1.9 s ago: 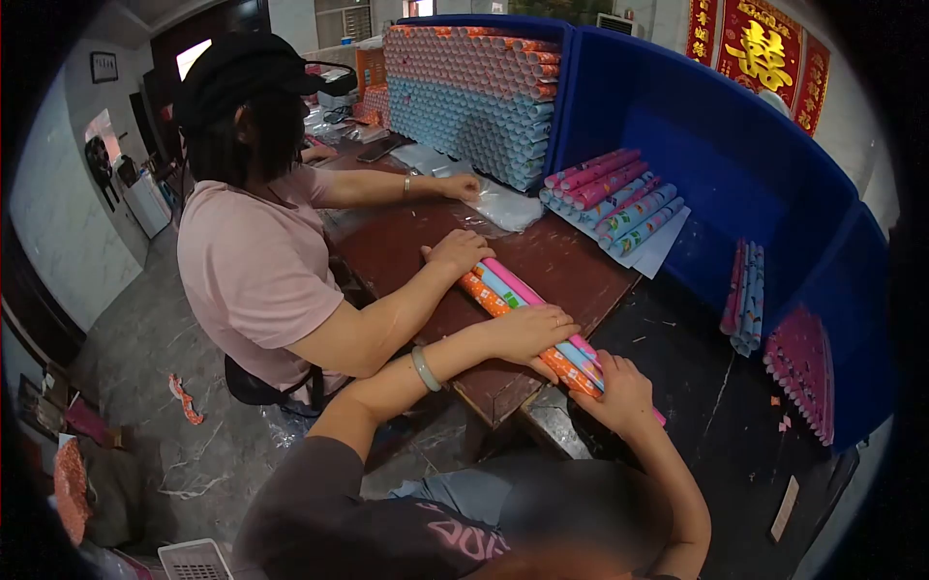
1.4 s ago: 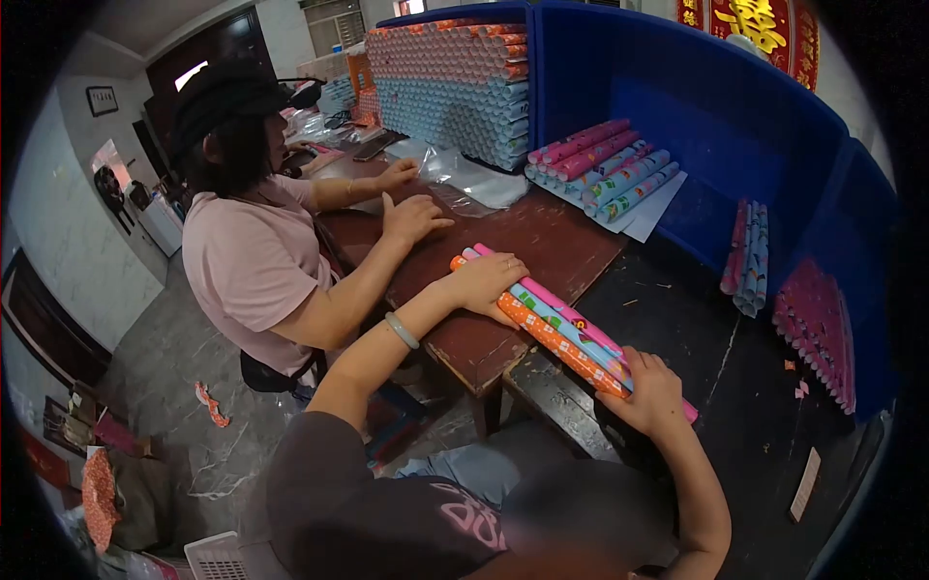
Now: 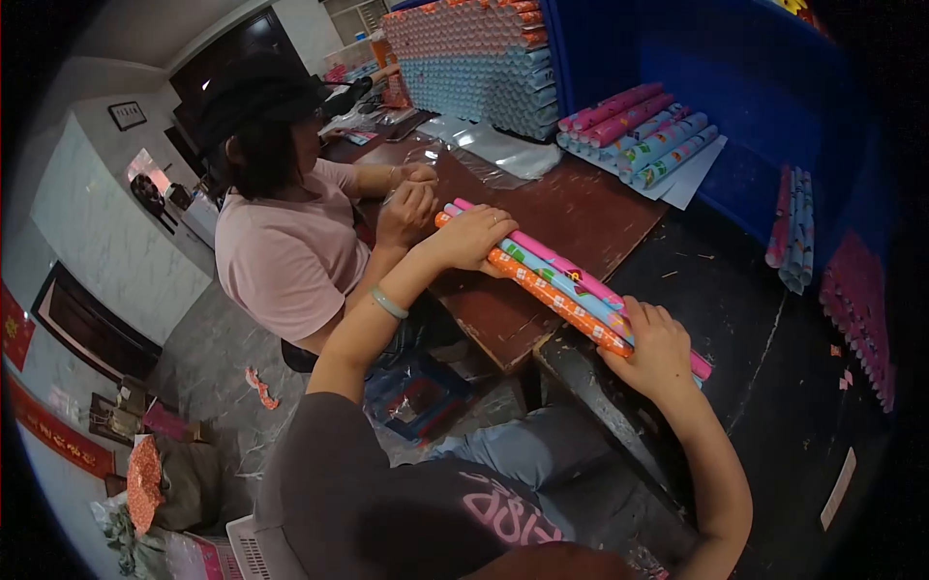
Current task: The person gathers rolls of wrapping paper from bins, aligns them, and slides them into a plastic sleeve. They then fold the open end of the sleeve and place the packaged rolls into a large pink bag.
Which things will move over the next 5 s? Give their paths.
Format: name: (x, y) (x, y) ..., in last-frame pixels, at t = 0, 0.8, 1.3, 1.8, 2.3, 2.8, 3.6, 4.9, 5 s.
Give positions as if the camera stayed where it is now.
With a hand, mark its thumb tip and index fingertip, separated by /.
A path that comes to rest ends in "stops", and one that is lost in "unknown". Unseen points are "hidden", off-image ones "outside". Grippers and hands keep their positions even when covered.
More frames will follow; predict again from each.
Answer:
bundle of three wrapping paper rolls: (566, 287) (573, 292) (568, 294) (561, 285) (554, 284) (556, 274) (626, 344) (645, 351) (634, 335)
clear plastic sleeve: (428, 167) (428, 167) (428, 167) (428, 167) (428, 167) (428, 167) (425, 242) (565, 303) (559, 302)
left hand: (506, 273)/(515, 230) (509, 264)/(520, 225) (514, 281)/(512, 239) (508, 274)/(512, 231) (504, 277)/(507, 235) (501, 271)/(505, 225) (579, 349)/(597, 289) (642, 401)/(675, 357) (651, 418)/(689, 372)
right hand: (609, 351)/(631, 300) (612, 350)/(634, 300) (614, 355)/(634, 302) (610, 354)/(633, 302) (602, 357)/(626, 306) (603, 345)/(627, 291) (672, 431)/(703, 379) (692, 456)/(724, 405) (681, 446)/(716, 396)

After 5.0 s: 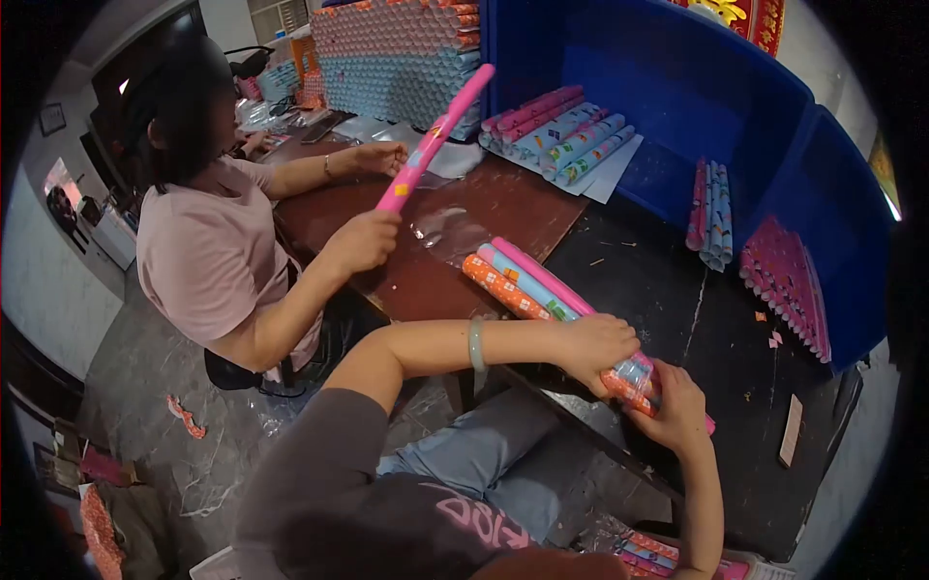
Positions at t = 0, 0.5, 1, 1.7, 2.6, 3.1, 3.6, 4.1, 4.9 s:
bundle of three wrapping paper rolls: (573, 319) (556, 323) (566, 336) (604, 374) (590, 362) (571, 351) stops
clear plastic sleeve: (530, 290) (556, 323) (582, 347) (623, 405) (605, 384) (589, 372) stops
left hand: (601, 393)/(630, 347) (612, 411)/(636, 370) (645, 470)/(694, 415) (579, 411)/(622, 342) (580, 407)/(620, 345) (578, 407)/(616, 344) stops
right hand: (635, 413)/(659, 364) (699, 427)/(698, 398) (685, 446)/(714, 423) (725, 501)/(734, 494) (685, 472)/(678, 469) (693, 458)/(688, 466) (689, 470)/(684, 475) (683, 465)/(678, 480) (663, 483)/(657, 497)

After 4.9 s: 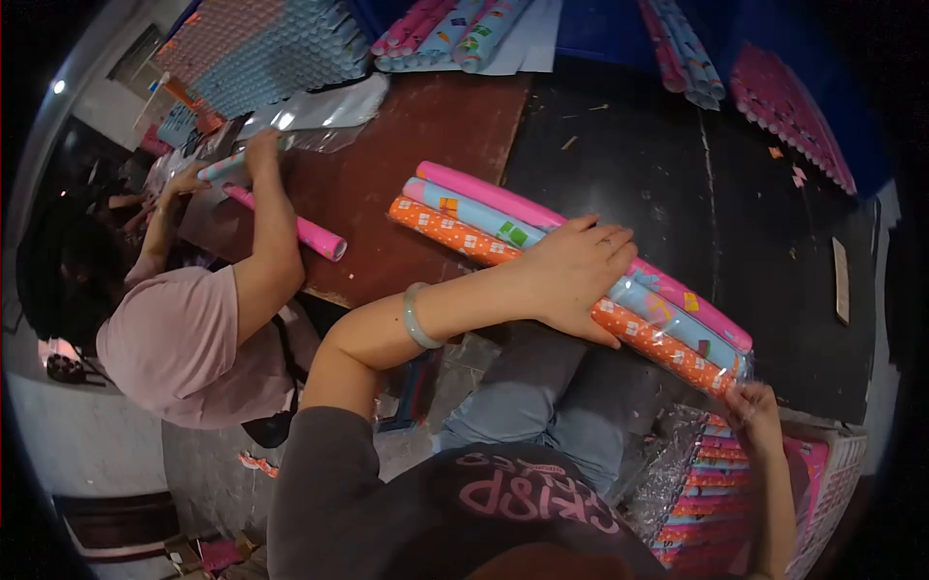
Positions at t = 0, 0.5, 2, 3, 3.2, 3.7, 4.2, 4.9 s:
bundle of three wrapping paper rolls: (578, 270) (627, 327) (665, 500) (750, 444) (751, 440) (751, 440) hidden hidden
clear plastic sleeve: (610, 290) (641, 342) (641, 495) (733, 435) (731, 432) hidden hidden hidden
left hand: (610, 339)/(629, 250) (597, 359)/(640, 275) (641, 518)/(653, 503) (687, 424)/(686, 421) (672, 418)/(671, 416) (672, 416)/(671, 415) (595, 453)/(617, 438) (392, 272)/(382, 254)
right hand: (729, 393)/(725, 408) (771, 444)/(753, 415) (556, 564)/(557, 555) (711, 417)/(708, 413) (708, 418)/(706, 411) (667, 430)/(662, 424) (665, 415)/(664, 406) (394, 233)/(382, 185)

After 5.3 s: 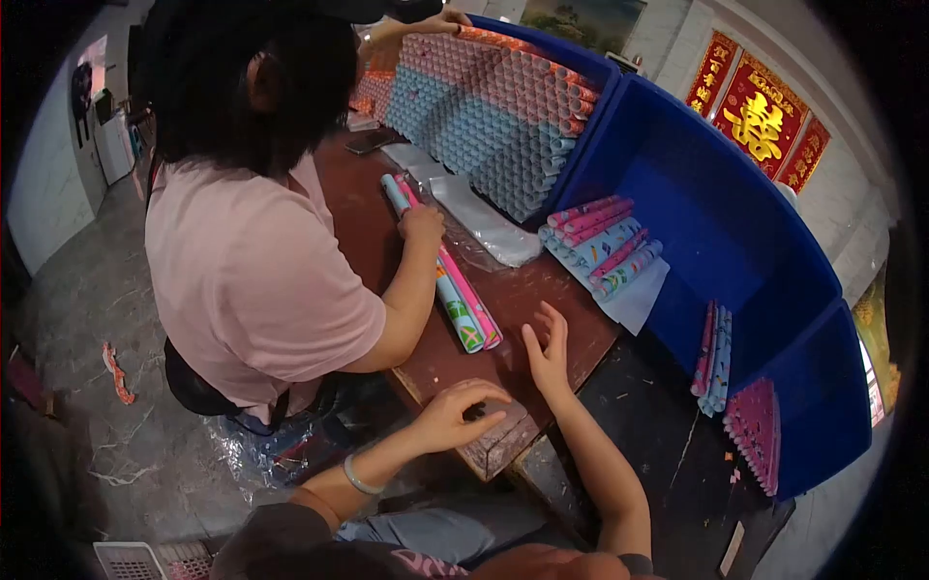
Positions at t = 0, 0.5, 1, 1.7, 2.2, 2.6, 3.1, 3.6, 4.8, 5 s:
right hand: (521, 331)/(541, 305) (524, 330)/(540, 307) (533, 320)/(548, 304) (531, 316)/(547, 302) (531, 314)/(549, 302) (531, 315)/(549, 303) (533, 316)/(551, 304) (538, 318)/(548, 305) (462, 323)/(482, 294) (462, 324)/(482, 295)

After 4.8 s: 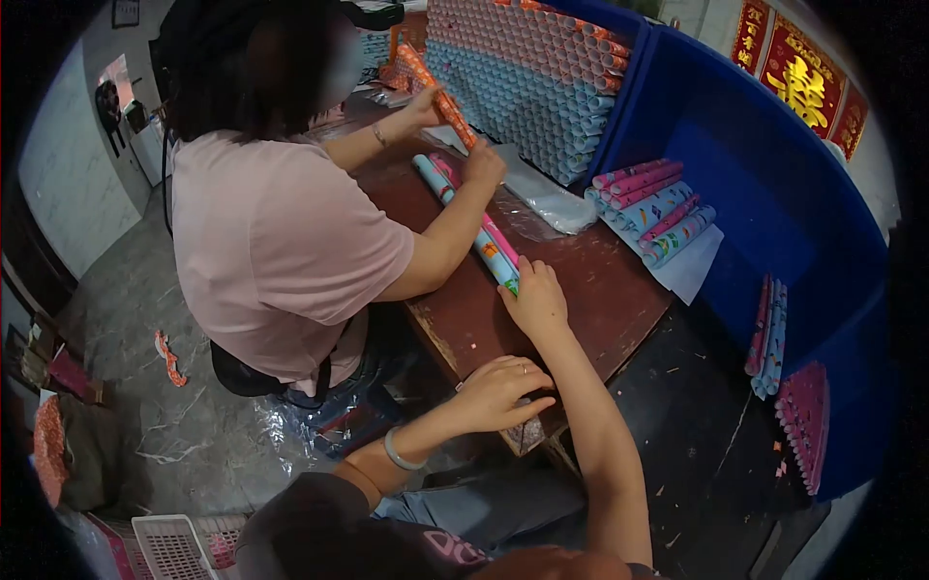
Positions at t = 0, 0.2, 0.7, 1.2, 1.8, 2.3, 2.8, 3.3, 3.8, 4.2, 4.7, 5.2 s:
bundle of three wrapping paper rolls: (482, 232) (478, 229) (480, 231) (480, 229) (480, 229) (484, 247) (477, 241) (475, 227) (503, 246) (550, 293) (596, 342) (604, 346)
left hand: (549, 402)/(548, 387) (549, 403)/(546, 388) (549, 403)/(548, 388) (550, 404)/(550, 388) (550, 403)/(549, 388) (552, 403)/(549, 388) (551, 402)/(551, 389) (532, 358)/(535, 348) (539, 300)/(545, 268) (575, 387)/(613, 329) (576, 363)/(601, 311) (580, 355)/(594, 308)
right hand: (504, 290)/(524, 260) (503, 291)/(524, 260) (503, 292)/(524, 261) (504, 291)/(523, 263) (504, 291)/(523, 262) (505, 276)/(524, 261) (480, 297)/(520, 254) (495, 290)/(509, 260) (540, 317)/(554, 281) (592, 387)/(607, 346) (639, 430)/(651, 389) (662, 452)/(676, 412)

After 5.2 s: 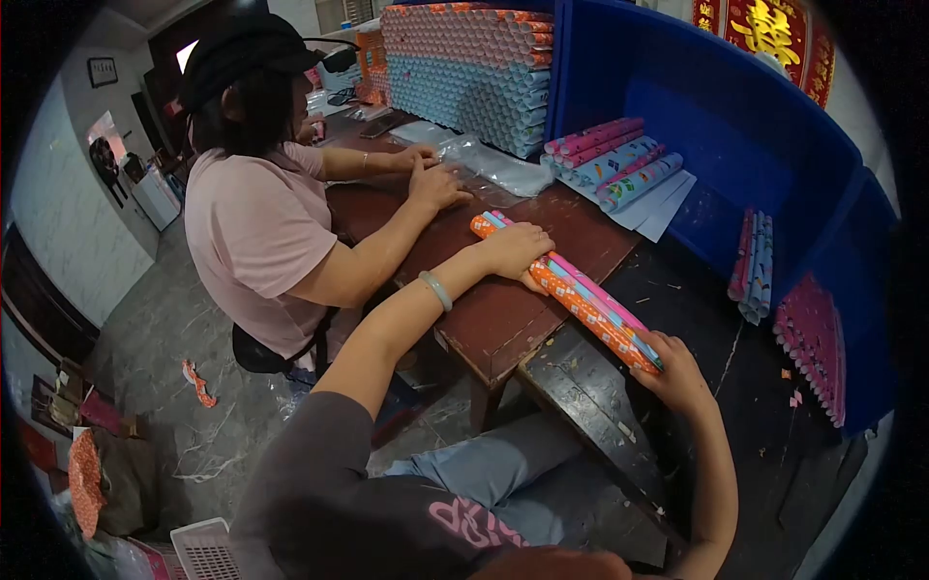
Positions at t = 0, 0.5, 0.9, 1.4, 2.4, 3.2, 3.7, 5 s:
bundle of three wrapping paper rolls: (569, 287) (557, 298) (550, 299) (545, 297) (545, 298) (545, 306) (543, 295) (622, 372)
clear plastic sleeve: (467, 171) (467, 171) (467, 171) (467, 171) (467, 171) (467, 171) (467, 171) (580, 303)
left hand: (541, 294)/(547, 250) (509, 284)/(524, 243) (500, 284)/(515, 242) (498, 283)/(512, 240) (496, 281)/(512, 241) (496, 289)/(511, 250) (499, 283)/(513, 242) (581, 375)/(617, 344)
right hand: (637, 375)/(643, 333) (617, 385)/(623, 340) (611, 389)/(633, 336) (606, 389)/(626, 337) (604, 389)/(624, 337) (603, 390)/(620, 336) (605, 388)/(623, 337) (683, 466)/(702, 412)

